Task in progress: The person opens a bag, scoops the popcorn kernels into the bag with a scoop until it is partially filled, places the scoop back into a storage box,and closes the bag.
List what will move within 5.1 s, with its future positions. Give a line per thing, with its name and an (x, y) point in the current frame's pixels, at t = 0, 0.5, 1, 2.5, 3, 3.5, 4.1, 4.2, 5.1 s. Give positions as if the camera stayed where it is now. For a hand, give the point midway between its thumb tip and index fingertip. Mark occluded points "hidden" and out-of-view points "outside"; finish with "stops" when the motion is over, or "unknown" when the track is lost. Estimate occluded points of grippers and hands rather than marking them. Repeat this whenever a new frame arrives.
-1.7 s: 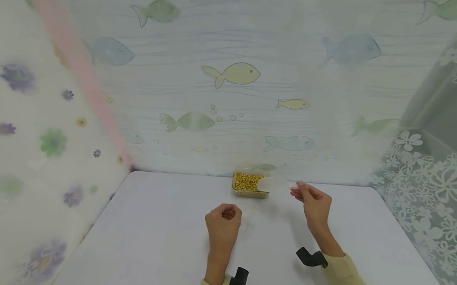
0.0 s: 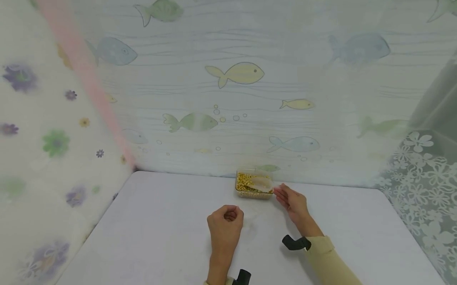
translucent white plastic scoop: (263, 183) (264, 182) (265, 179) (267, 200) (265, 211) (265, 207) (263, 214) (262, 214) (267, 204)
small clear plastic bag: (248, 219) (249, 220) (248, 220) (249, 222) (250, 223) stops
right hand: (279, 184) (281, 183) (283, 183) (291, 199) (286, 207) (286, 201) (281, 207) (278, 208) (290, 196)

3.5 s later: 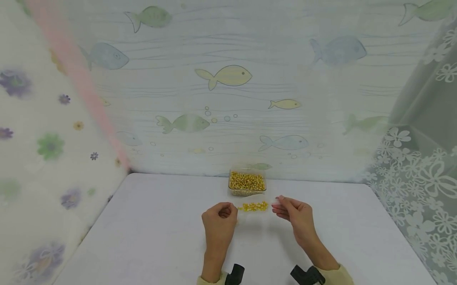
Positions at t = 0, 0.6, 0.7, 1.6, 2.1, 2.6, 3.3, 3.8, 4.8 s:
translucent white plastic scoop: (256, 203) (253, 209) (252, 209) (257, 200) (264, 186) (261, 182) (256, 183) stops
right hand: (276, 197) (270, 202) (267, 203) (279, 192) (286, 181) (274, 177) (272, 178) (272, 180) (274, 183)

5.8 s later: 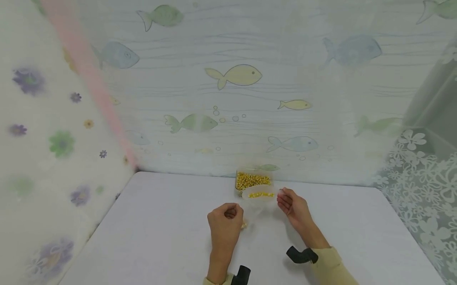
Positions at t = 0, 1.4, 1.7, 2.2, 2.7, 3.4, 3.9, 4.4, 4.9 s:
translucent white plastic scoop: (261, 193) (265, 201) (262, 203) (261, 204) (260, 205) (262, 204) (267, 196) (269, 184) (268, 184)
right hand: (281, 189) (284, 192) (284, 193) (283, 193) (281, 195) (282, 195) (291, 189) (292, 181) (284, 181)

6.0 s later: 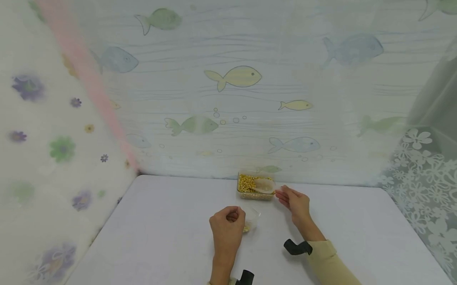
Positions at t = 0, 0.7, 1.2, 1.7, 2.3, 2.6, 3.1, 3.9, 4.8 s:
translucent white plastic scoop: (265, 186) (264, 184) (263, 183) (263, 188) (264, 197) (268, 206) (270, 208) (266, 211) (265, 213)
right hand: (281, 187) (283, 190) (283, 190) (286, 193) (288, 200) (290, 204) (291, 201) (290, 201) (287, 206)

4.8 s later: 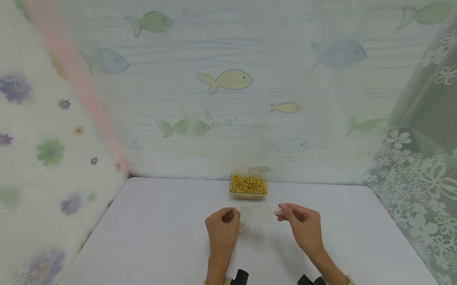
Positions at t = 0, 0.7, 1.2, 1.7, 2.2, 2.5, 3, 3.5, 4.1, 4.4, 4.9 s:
translucent white plastic scoop: (257, 212) (267, 202) (272, 191) (266, 188) (256, 186) (251, 186) (254, 185) stops
right hand: (278, 205) (291, 199) (293, 193) (277, 185) (270, 183) (266, 183) (268, 181) (266, 181) (266, 185) (269, 185) (274, 186)

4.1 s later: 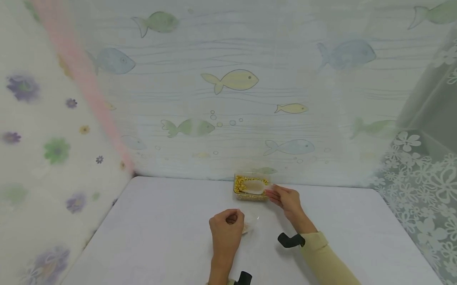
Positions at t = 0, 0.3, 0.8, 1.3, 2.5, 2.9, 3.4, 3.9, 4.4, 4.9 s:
translucent white plastic scoop: (256, 186) (257, 185) (259, 185) (260, 191) (255, 207) (256, 208) (266, 196) (274, 188) (269, 186) (263, 187)
right hand: (270, 186) (273, 186) (278, 188) (283, 191) (276, 195) (274, 198) (287, 188) (282, 184) (275, 182) (278, 182)

